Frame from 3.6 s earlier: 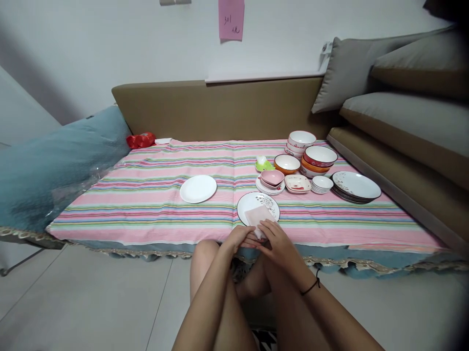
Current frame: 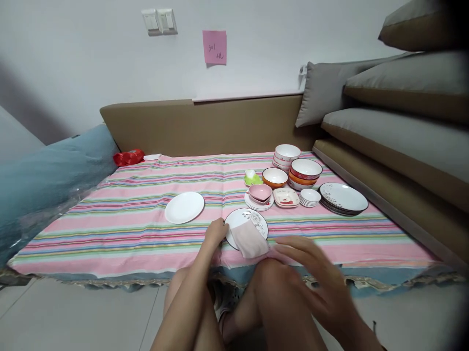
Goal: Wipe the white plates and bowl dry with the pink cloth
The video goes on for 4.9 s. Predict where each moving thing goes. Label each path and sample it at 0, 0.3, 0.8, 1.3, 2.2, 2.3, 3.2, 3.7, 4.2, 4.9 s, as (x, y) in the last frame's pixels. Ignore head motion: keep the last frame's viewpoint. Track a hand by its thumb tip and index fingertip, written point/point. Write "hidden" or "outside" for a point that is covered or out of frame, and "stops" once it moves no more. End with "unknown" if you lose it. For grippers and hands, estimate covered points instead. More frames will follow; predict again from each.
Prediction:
pale pink cloth: (249, 240) (244, 240) (252, 242) (238, 242) (254, 232) (239, 232) (242, 237) (239, 228) (254, 239) (255, 239)
left hand: (225, 225)/(226, 226) (223, 227)/(227, 224) (225, 229)/(227, 231) (223, 230)/(228, 228) (224, 226)/(229, 217) (223, 224)/(226, 217) (223, 229)/(228, 221) (223, 228)/(228, 220) (233, 240)/(230, 221) (228, 230)/(222, 217)
right hand: (274, 269)/(268, 243) (238, 268)/(234, 232) (256, 259)/(244, 241) (239, 257)/(228, 241) (250, 241)/(245, 227) (239, 247)/(231, 232) (244, 251)/(232, 239) (238, 241)/(230, 228) (253, 254)/(246, 238) (253, 252)/(245, 239)

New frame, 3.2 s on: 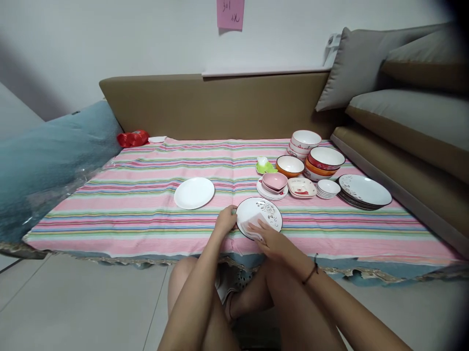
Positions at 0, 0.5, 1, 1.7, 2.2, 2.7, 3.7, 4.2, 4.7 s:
pale pink cloth: (255, 225) (252, 216) (268, 228) (269, 228) (269, 225) stops
left hand: (234, 216)/(239, 208) (234, 215)/(238, 207) (245, 228)/(241, 208) (239, 218)/(232, 204) (245, 222)/(234, 207) (246, 227)/(242, 215) (243, 215)/(233, 203) (246, 223)/(237, 209) (244, 227)/(236, 208)
right hand: (256, 239)/(244, 227) (250, 228)/(241, 215) (266, 242)/(258, 226) (266, 240)/(257, 227) (264, 237)/(258, 223) (262, 236)/(256, 222) (266, 242)/(256, 227) stops

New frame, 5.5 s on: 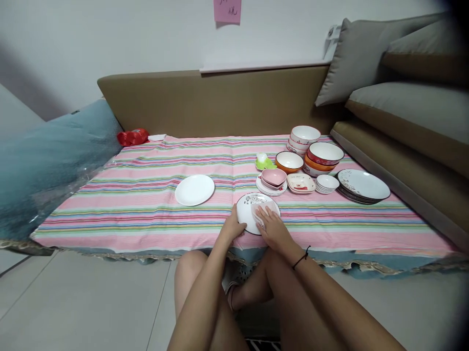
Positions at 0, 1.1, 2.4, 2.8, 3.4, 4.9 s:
pale pink cloth: (263, 212) (254, 221) (255, 208) (265, 205) (261, 219) (260, 214)
left hand: (243, 224)/(239, 203) (233, 211)/(231, 200) (236, 215)/(237, 204) (234, 212)/(238, 199) (234, 210)/(238, 200) (258, 182)/(257, 183)
right hand: (258, 224)/(255, 212) (256, 234)/(246, 223) (253, 222)/(246, 210) (261, 215)/(257, 204) (261, 233)/(251, 221) (256, 226)/(251, 213)

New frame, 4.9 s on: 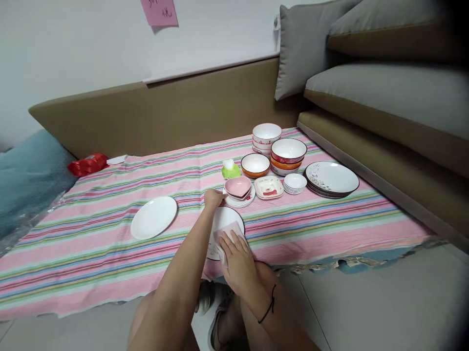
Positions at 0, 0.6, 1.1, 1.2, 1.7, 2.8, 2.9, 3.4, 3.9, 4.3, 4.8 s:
white floral plate with dark rim: (224, 232) (224, 232) (224, 232) (220, 232) (220, 233) (221, 244) (222, 242) (228, 239) (229, 240) (226, 235) (227, 234)
pale pink cloth: (227, 237) (228, 237) (228, 239) (228, 239) (224, 248) (245, 228) (242, 229) (233, 235) (224, 232) (237, 226) (237, 225)
left hand: (227, 196)/(226, 197) (228, 197)/(226, 198) (203, 205)/(200, 212) (197, 210)/(196, 219) (180, 224)/(193, 224) (204, 232)/(204, 228) (207, 232)/(205, 222) (213, 229)/(213, 218) (214, 260)/(212, 227) (215, 249)/(212, 234) (217, 256)/(212, 231)
right hand: (223, 254)/(217, 238) (224, 255)/(218, 238) (218, 260)/(218, 239) (223, 256)/(218, 240) (228, 253)/(215, 244) (240, 229)/(238, 220) (233, 232)/(232, 218) (226, 251)/(220, 232) (219, 248)/(215, 231) (229, 239)/(225, 223) (230, 236)/(226, 220)

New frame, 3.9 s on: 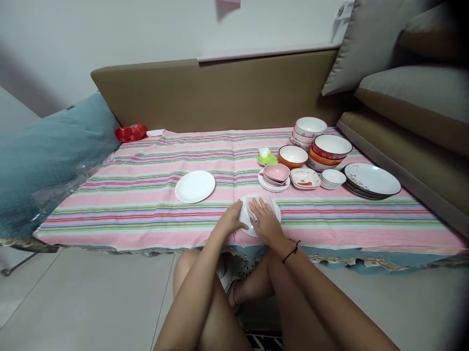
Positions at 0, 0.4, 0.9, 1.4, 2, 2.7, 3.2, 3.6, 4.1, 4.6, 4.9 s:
pale pink cloth: (258, 207) (270, 204) (270, 203) (272, 214) (266, 216) (256, 200) (257, 214) (276, 213) (256, 203) (276, 208) (271, 214)
left hand: (245, 229)/(244, 202) (248, 220)/(245, 207) (249, 226)/(245, 205) (248, 226)/(245, 207) (248, 225)/(245, 207) (248, 225)/(243, 204) (237, 220)/(243, 200) (235, 215)/(242, 199) (235, 213)/(243, 199) (247, 210)/(246, 200) (244, 211)/(242, 203)
right hand: (253, 219)/(249, 205) (261, 213)/(258, 200) (262, 211)/(259, 197) (269, 225)/(259, 210) (265, 229)/(254, 215) (252, 204)/(247, 194) (258, 231)/(245, 216) (272, 225)/(267, 208) (250, 210)/(245, 198) (267, 218)/(265, 202) (266, 227)/(260, 210)

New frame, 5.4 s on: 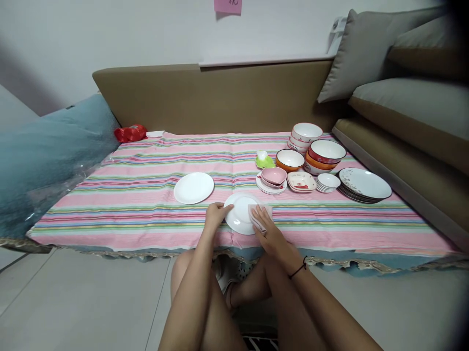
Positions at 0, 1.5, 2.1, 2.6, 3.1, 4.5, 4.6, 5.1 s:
white floral plate with dark rim: (244, 214) (233, 216) stops
pale pink cloth: (259, 214) (232, 200) (231, 201) (231, 205) (222, 214) (230, 202) (237, 200) (252, 215)
left hand: (233, 206)/(228, 212) (229, 233)/(217, 210) (228, 239)/(219, 221) (232, 241)/(221, 225) (228, 241)/(217, 222) (201, 225)/(201, 208) (212, 224)/(208, 210) (229, 237)/(220, 212)
right hand: (253, 226)/(249, 209) (230, 202)/(226, 194) (228, 203)/(226, 195) (229, 210)/(222, 202) (219, 221)/(211, 215) (226, 206)/(221, 200) (234, 203)/(229, 197) (244, 220)/(244, 206)

